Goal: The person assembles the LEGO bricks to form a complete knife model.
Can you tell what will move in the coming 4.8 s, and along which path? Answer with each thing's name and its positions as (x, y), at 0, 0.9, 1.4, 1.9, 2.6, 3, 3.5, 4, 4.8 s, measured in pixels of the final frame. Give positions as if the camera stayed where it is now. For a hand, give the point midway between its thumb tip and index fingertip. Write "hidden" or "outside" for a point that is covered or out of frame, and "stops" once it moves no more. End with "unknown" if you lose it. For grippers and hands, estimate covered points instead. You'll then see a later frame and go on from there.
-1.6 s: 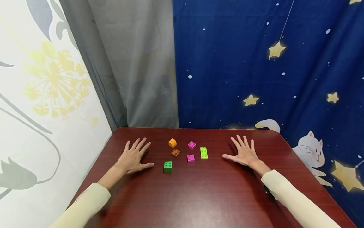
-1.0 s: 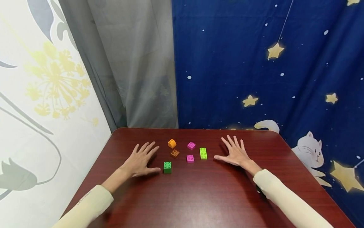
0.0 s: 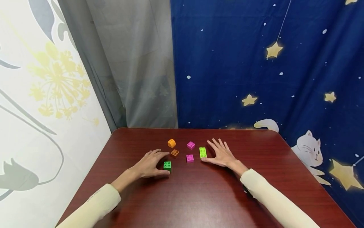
lime green long brick: (203, 153) (203, 152) (205, 151) (207, 152) (205, 152) (197, 153) (182, 156) (175, 160) (170, 161)
right hand: (202, 150) (197, 152) (200, 152) (202, 153) (201, 153) (193, 154) (177, 157) (170, 162) (164, 162)

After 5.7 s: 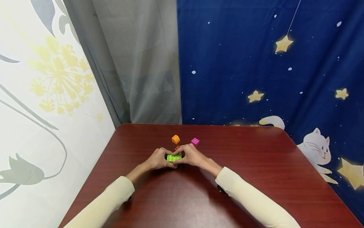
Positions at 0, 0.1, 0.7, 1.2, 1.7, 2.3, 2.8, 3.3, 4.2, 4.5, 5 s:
magenta square brick: (194, 154) (194, 154) (194, 154) (194, 154) (194, 154) (194, 155) (190, 151) (181, 152) (173, 156) stops
right hand: (169, 160) (169, 160) (170, 160) (180, 157) (190, 154) (188, 156) (185, 152) (174, 154) (167, 157) stops

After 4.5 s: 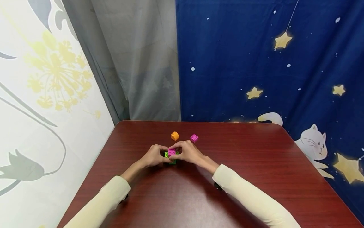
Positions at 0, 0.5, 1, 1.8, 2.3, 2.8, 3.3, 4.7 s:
brown square brick: (178, 146) (178, 146) (178, 146) (178, 146) (178, 146) (179, 146) (184, 145) (171, 150)
right hand: (166, 154) (166, 155) (170, 153) (177, 146) (174, 147) (175, 147) (179, 145) (166, 150)

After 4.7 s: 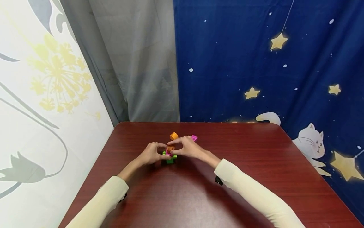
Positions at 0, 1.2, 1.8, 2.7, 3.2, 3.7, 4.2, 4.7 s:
right hand: (165, 149) (164, 151) (166, 151) (189, 135) (190, 137) (188, 138) stops

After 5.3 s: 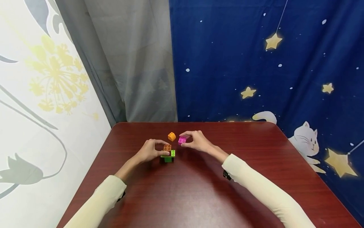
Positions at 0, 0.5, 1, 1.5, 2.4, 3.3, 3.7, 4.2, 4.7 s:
magenta square brick: (182, 140) (175, 142) (169, 144) (167, 145) (167, 146) (167, 145) (166, 145) (163, 145) (163, 145)
right hand: (177, 141) (169, 142) (164, 144) (162, 145) (162, 147) (167, 147) (173, 143) (174, 137) (168, 137)

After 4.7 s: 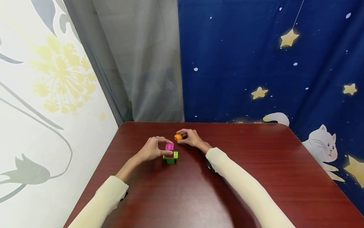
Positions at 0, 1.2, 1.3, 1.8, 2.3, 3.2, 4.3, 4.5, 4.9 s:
lime green long brick: (171, 155) (176, 154) (176, 154) (175, 155) stops
magenta square brick: (169, 147) (175, 145) (175, 145) (175, 145) (174, 145) (174, 146) hidden hidden (177, 149)
orange curved brick: (178, 137) (194, 142) (195, 141) (187, 138) (179, 140) (175, 142) (175, 144) stops
right hand: (174, 137) (188, 142) (188, 141) (181, 138) (174, 140) (169, 141) (169, 143) (169, 143) (172, 145)

